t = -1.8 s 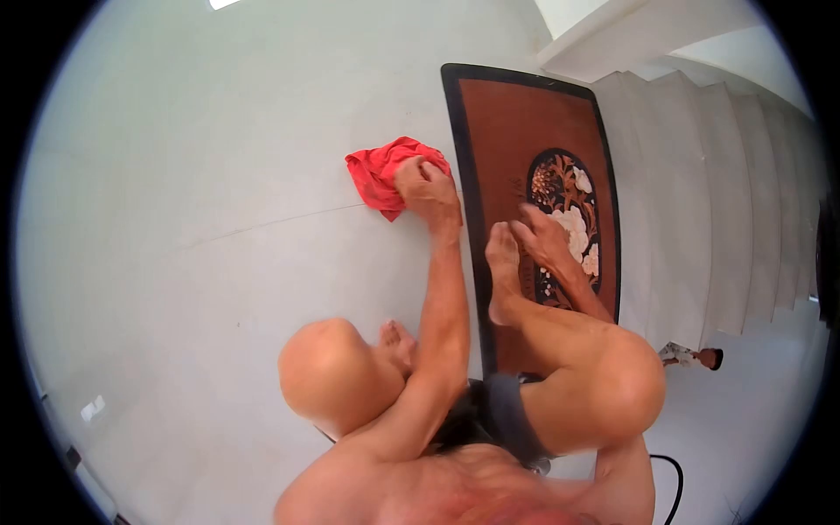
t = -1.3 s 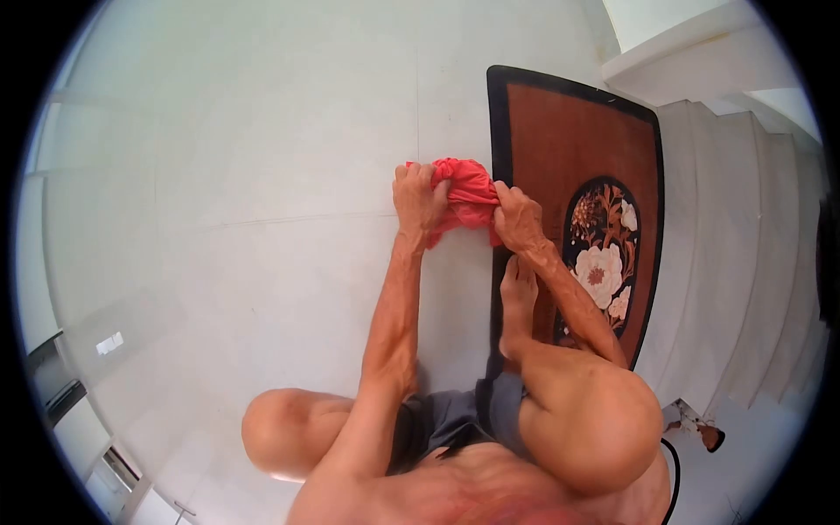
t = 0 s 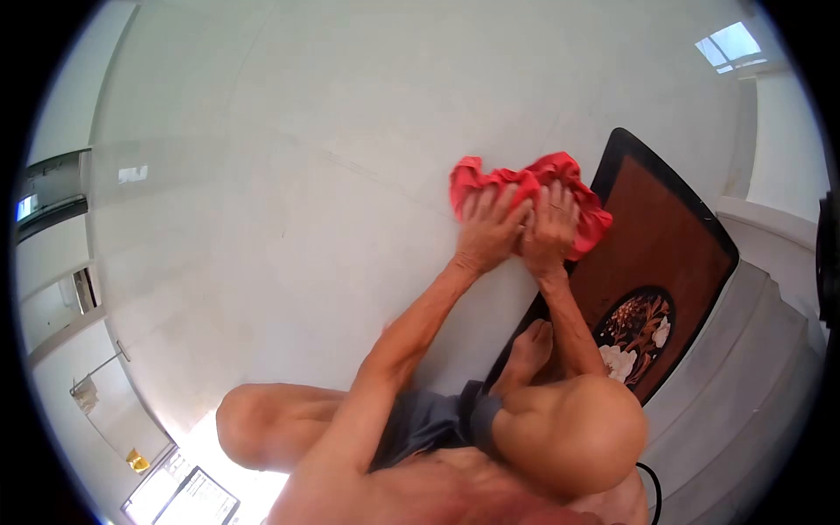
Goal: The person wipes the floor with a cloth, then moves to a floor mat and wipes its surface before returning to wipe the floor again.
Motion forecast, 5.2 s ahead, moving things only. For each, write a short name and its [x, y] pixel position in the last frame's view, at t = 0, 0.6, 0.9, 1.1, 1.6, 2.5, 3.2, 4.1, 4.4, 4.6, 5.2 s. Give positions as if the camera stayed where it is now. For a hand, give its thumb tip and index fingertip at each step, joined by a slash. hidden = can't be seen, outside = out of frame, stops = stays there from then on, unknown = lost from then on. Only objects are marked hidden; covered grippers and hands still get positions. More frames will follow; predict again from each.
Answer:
red cloth: [528, 194] [426, 195] [525, 179] [539, 138] [419, 133] [558, 98] [406, 164] [483, 141] [398, 178] [420, 182] [573, 126]
left hand: [515, 225]/[522, 198] [421, 219]/[406, 202] [530, 209]/[533, 185] [548, 169]/[553, 147] [409, 158]/[405, 137] [573, 120]/[577, 100] [406, 183]/[395, 165] [487, 164]/[484, 141] [403, 192]/[390, 173] [425, 193]/[409, 175] [573, 148]/[581, 128]
right hand: [527, 208]/[543, 184] [426, 214]/[428, 186] [540, 199]/[554, 178] [555, 163]/[570, 143] [418, 149]/[423, 122] [579, 115]/[590, 100] [412, 177]/[414, 148] [496, 152]/[502, 129] [406, 185]/[406, 158] [428, 190]/[429, 161] [580, 144]/[598, 129]

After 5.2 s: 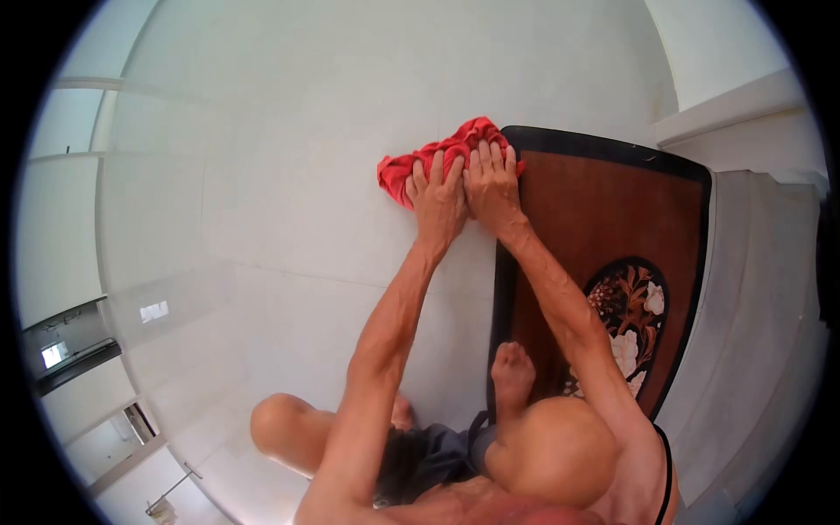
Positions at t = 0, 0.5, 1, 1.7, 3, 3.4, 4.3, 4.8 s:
red cloth: [450, 160] [462, 188] [458, 136] [453, 142] [452, 133] [453, 130] [439, 122] [492, 109]
left hand: [460, 180]/[459, 157] [461, 212]/[458, 189] [463, 155]/[461, 128] [303, 173]/[310, 149] [448, 157]/[455, 126] [450, 149]/[451, 126] [440, 135]/[433, 118] [489, 117]/[491, 97]
right hand: [467, 171]/[475, 148] [470, 200]/[474, 176] [470, 142]/[474, 118] [469, 146]/[474, 119] [464, 142]/[478, 123] [462, 137]/[472, 120] [445, 128]/[449, 108] [501, 112]/[513, 99]

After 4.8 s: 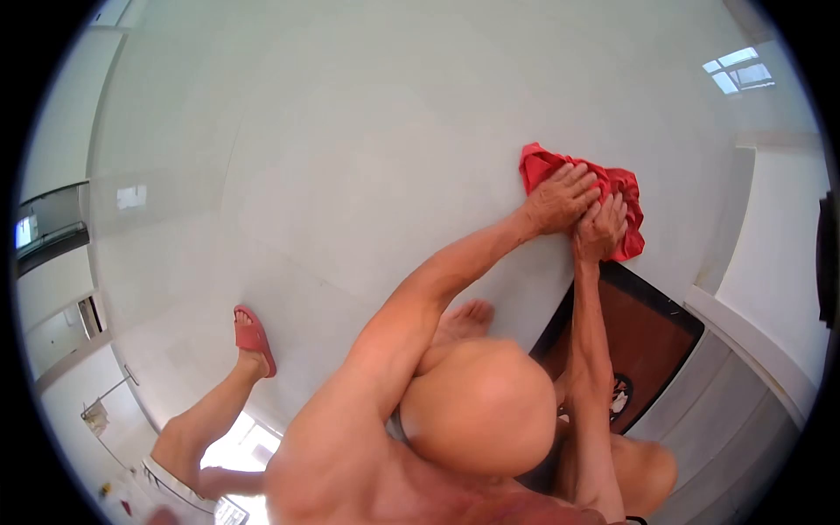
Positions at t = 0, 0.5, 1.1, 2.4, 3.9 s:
red cloth: [587, 193] [442, 185] [600, 196] [533, 182] [585, 136]
left hand: [582, 203]/[594, 185] [425, 206]/[422, 183] [596, 208]/[605, 189] [517, 191]/[518, 168] [559, 139]/[573, 121]
right hand: [592, 199]/[608, 190] [436, 192]/[445, 169] [603, 205]/[618, 195] [526, 188]/[539, 168] [575, 139]/[592, 125]

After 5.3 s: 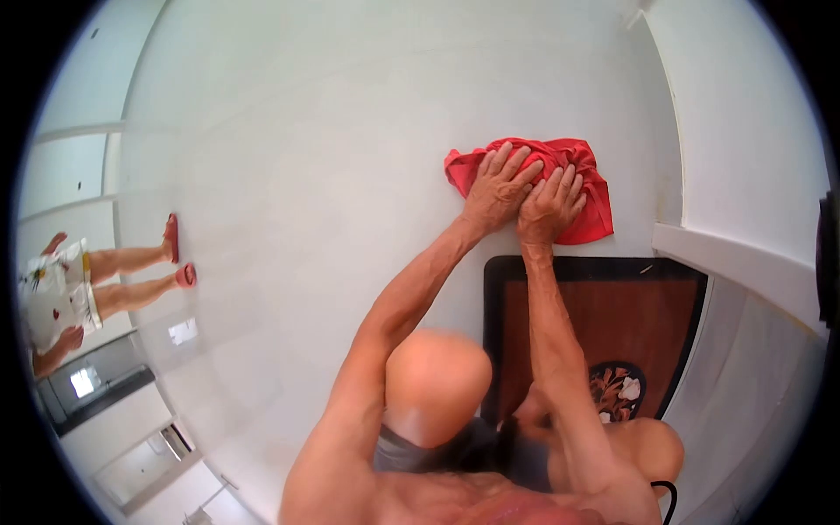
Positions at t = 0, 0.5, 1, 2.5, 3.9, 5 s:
red cloth: [535, 181] [518, 209] [435, 225] [496, 73] [491, 81] [342, 158]
left hand: [529, 190]/[536, 165] [504, 234]/[511, 199] [431, 258]/[427, 230] [484, 83]/[490, 57] [482, 90]/[482, 62] [338, 173]/[328, 150]
right hand: [542, 181]/[561, 168] [518, 214]/[533, 192] [438, 237]/[442, 210] [502, 69]/[518, 54] [498, 76]/[514, 59] [362, 167]/[362, 143]

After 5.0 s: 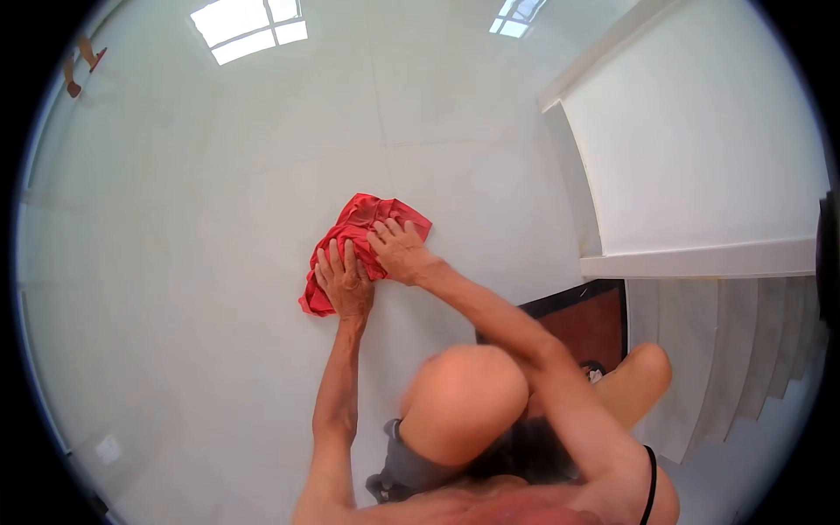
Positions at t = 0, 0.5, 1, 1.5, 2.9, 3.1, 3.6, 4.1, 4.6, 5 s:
red cloth: [361, 247] [359, 256] [357, 246] [314, 188] [354, 196] [405, 163] [495, 164] [412, 221] [454, 203] [529, 177]
left hand: [357, 261]/[348, 239] [354, 272]/[349, 247] [355, 275]/[351, 245] [306, 221]/[304, 191] [352, 203]/[334, 188] [405, 175]/[396, 153] [498, 164]/[497, 145] [419, 237]/[400, 220] [460, 211]/[448, 177] [530, 194]/[532, 159]
right hand: [382, 255]/[379, 234] [455, 171]/[460, 148] [372, 274]/[361, 235] [321, 202]/[316, 170] [352, 199]/[349, 176] [410, 168]/[410, 147] [504, 163]/[509, 149] [420, 227]/[414, 201] [468, 200]/[469, 170] [543, 182]/[550, 162]

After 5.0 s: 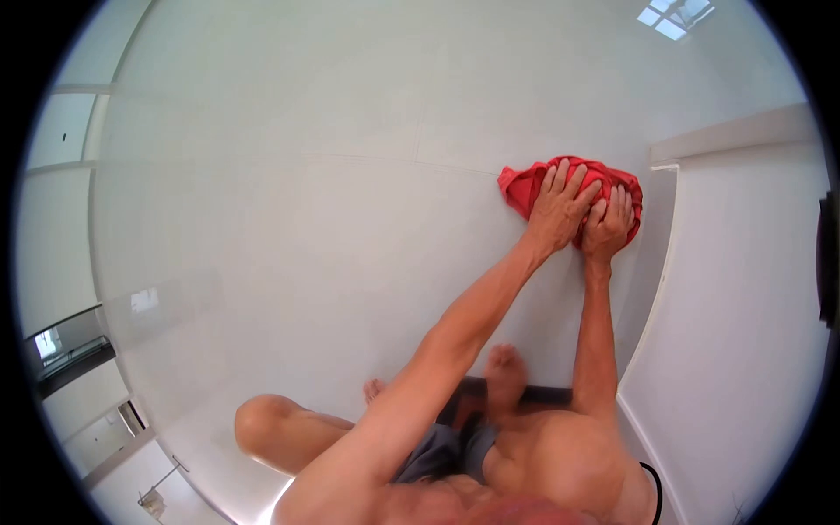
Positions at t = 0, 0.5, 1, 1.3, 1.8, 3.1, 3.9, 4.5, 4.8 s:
red cloth: [577, 197] [424, 167] [440, 246] [433, 221] [455, 202] [454, 181] [450, 210] [416, 221] [408, 163]
left hand: [572, 211]/[582, 185] [424, 180]/[417, 153] [437, 258]/[420, 237] [434, 229]/[419, 204] [453, 213]/[446, 188] [450, 191]/[445, 168] [447, 220]/[438, 198] [409, 232]/[397, 212] [401, 174]/[397, 150]
right hand: [588, 204]/[601, 190] [430, 164]/[436, 142] [441, 252]/[443, 227] [437, 218]/[440, 193] [461, 206]/[467, 181] [459, 185]/[463, 161] [451, 209]/[452, 185] [411, 227]/[409, 202] [413, 168]/[413, 142]

